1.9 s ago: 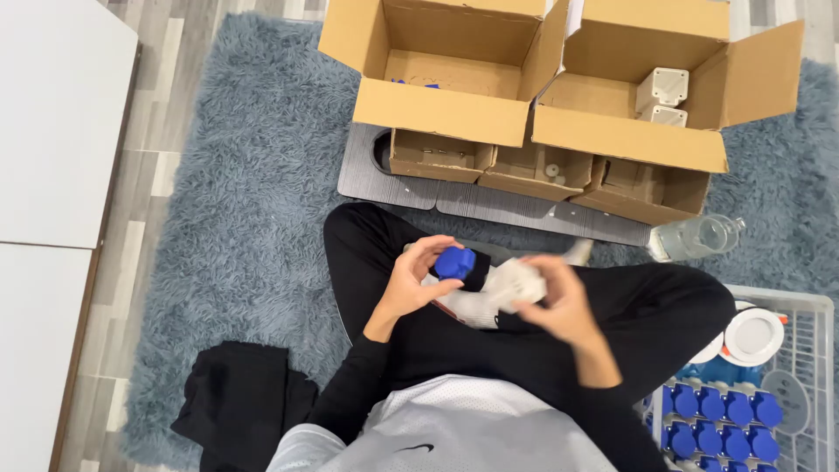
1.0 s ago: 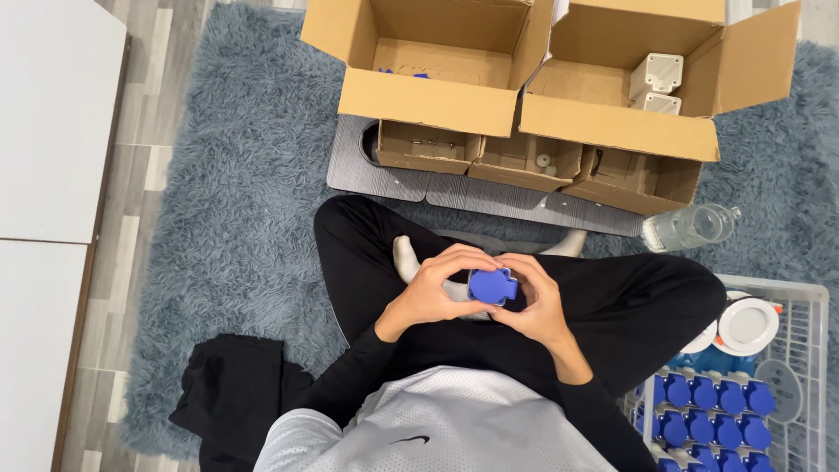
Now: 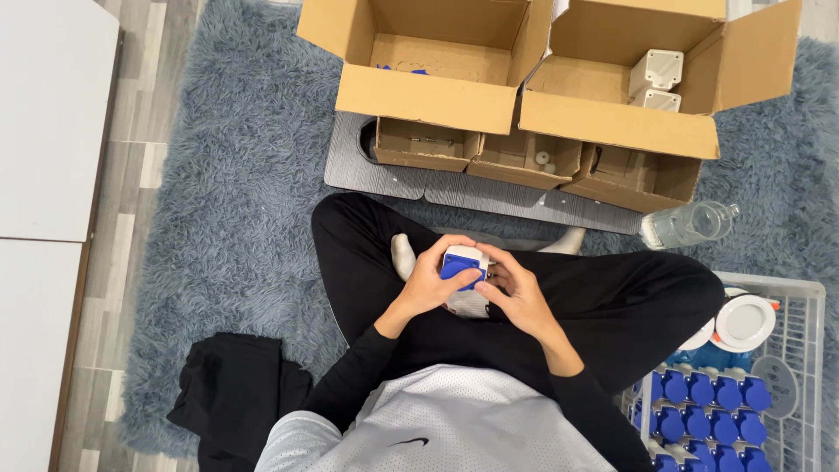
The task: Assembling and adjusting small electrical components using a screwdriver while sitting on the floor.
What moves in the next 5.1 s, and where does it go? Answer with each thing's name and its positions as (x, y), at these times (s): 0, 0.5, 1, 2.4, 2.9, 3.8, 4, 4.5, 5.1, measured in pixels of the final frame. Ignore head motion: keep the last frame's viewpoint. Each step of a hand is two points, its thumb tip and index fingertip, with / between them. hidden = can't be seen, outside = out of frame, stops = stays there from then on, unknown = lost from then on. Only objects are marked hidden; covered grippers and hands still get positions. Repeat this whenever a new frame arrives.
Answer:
blue socket cover: (461, 271) (446, 259) (439, 265) (443, 270) (445, 269) (437, 259) (442, 261) (453, 264) (474, 274)
white plastic socket housing: (465, 257) (453, 244) (449, 252) (451, 258) (454, 258) (447, 246) (451, 247) (457, 246) (475, 258)
small white cable gland: (541, 157) (541, 157) hidden hidden (522, 147) (472, 258) (474, 260) (481, 259) hidden
left hand: (481, 275)/(474, 242) (459, 252)/(457, 230) (453, 255)/(453, 236) (456, 261)/(458, 246) (458, 260)/(460, 247) (449, 247)/(452, 234) (456, 251)/(456, 235) (472, 262)/(461, 237) (496, 277)/(480, 244)
right hand: (475, 284)/(479, 243) (495, 230)/(491, 194) (498, 156)/(502, 163) (531, 152)/(536, 144) (524, 158)/(519, 144) (472, 267)/(469, 255) (474, 266)/(473, 255) (478, 262)/(480, 252) (494, 246)/(487, 263)

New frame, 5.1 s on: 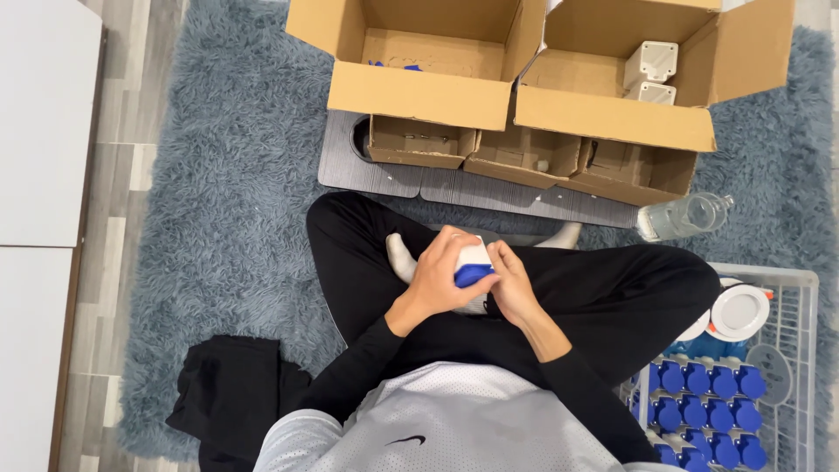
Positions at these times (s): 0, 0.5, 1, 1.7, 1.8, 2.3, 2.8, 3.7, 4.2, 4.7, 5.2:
blue socket cover: (473, 274) (467, 273) (444, 206) (464, 188) (464, 188) (465, 189) (471, 188) stops
white plastic socket housing: (473, 257) (469, 255) (442, 221) (457, 202) (457, 204) (459, 205) (466, 204) stops
orange-handled screwdriver: hidden hidden (424, 297) (466, 292) (477, 291) (585, 209) (484, 144) (524, 141) (541, 141) (545, 145) (553, 153)
small metal screw: hidden hidden hidden hidden hidden hidden hidden (422, 142) (429, 134) (432, 137) (442, 143)
left hand: (496, 276)/(478, 243) (494, 280)/(480, 246) (464, 225)/(446, 182) (479, 203)/(456, 171) (480, 204)/(456, 172) (485, 216)/(452, 172) (484, 216)/(463, 171) (427, 147)/(414, 121) (428, 134)/(434, 128) (431, 136)/(434, 131) (434, 142)/(446, 136)
right hand: (492, 243)/(486, 261) (488, 240)/(475, 260) (428, 306)/(433, 287) (458, 302)/(460, 289) (468, 299)/(470, 287) (604, 201)/(659, 185) (482, 147)/(510, 120) (552, 135)/(599, 109) (572, 136)/(628, 113) (580, 141)/(637, 118) (588, 152)/(650, 129)

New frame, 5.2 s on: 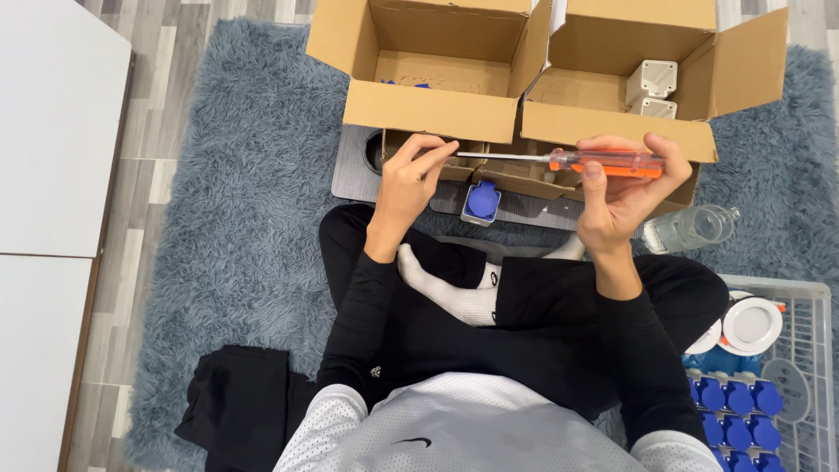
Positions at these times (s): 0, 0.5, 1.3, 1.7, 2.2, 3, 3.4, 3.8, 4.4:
orange-handled screwdriver: (561, 160) (573, 165) (562, 181) (572, 165) (557, 139) (539, 146) (529, 147) (546, 143) (547, 146)
small metal screw: (454, 153) (459, 163) (461, 178) (471, 197) (496, 177) (491, 186) stops
left hand: (445, 152)/(457, 147) (450, 165)/(460, 155) (456, 179)/(456, 163) (481, 200)/(482, 189) (498, 225)/(481, 183) stops
right hand: (594, 158)/(653, 135) (612, 164)/(668, 144) (588, 191)/(634, 168) (590, 159)/(651, 110) (569, 125)/(605, 86) (546, 135)/(571, 89) (535, 139)/(551, 95) (557, 129)/(585, 83) (558, 129)/(584, 108)

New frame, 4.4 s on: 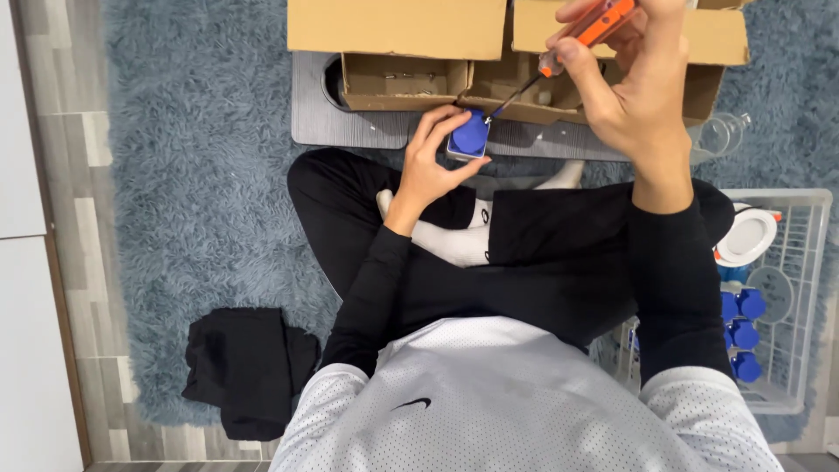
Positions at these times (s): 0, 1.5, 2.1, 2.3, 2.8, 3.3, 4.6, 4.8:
orange-handled screwdriver: (553, 62) (523, 71) (513, 73) (519, 66) (515, 81) (523, 80) stops
right hand: (567, 36)/(605, 2) (508, 55)/outside (516, 74)/outside (502, 51)/outside (530, 82)/outside (504, 64)/(516, 5) (497, 70)/(515, 0) (489, 54)/(526, 8)

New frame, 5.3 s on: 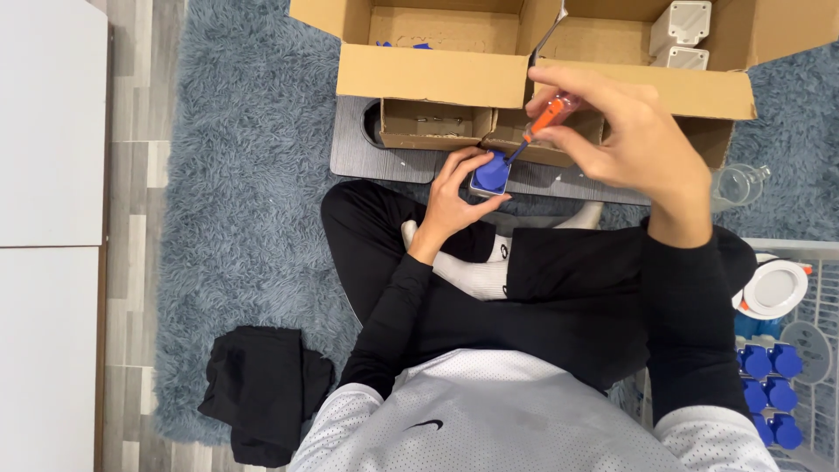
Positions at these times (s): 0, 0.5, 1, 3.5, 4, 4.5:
orange-handled screwdriver: (535, 128) (539, 126) (750, 143) hidden hidden outside
left hand: (507, 195)/(491, 156) (509, 195)/(490, 157) (555, 326)/(556, 308) (602, 358)/(600, 354) (617, 392)/(621, 386) (622, 381)/(632, 370)
right hand: (540, 131)/(533, 77) (521, 115)/(553, 70) outside/(799, 144) unknown

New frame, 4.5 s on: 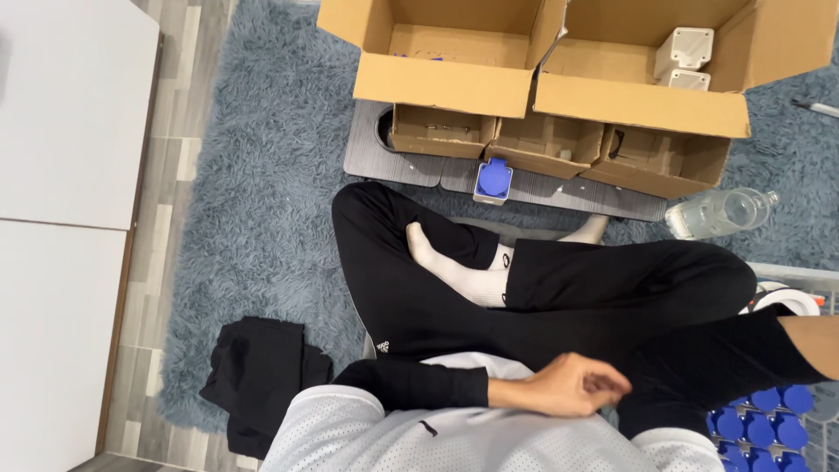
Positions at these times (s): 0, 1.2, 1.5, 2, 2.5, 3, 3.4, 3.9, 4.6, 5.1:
orange-handled screwdriver: (826, 110) hidden hidden hidden (570, 148) (511, 135) (548, 140) (566, 210) (560, 239) (563, 244)
small metal screw: hidden hidden hidden hidden hidden hidden (452, 130) (450, 192) (449, 229) (458, 236)
left hand: (621, 398)/(632, 388) (628, 397)/(637, 381) (621, 418)/(630, 413) (618, 386)/(615, 378) (546, 325)/(545, 321) (511, 284)/(508, 280) (486, 232)/(486, 225) (446, 199)/(447, 174) (444, 231)/(449, 222) (453, 240)/(455, 231)

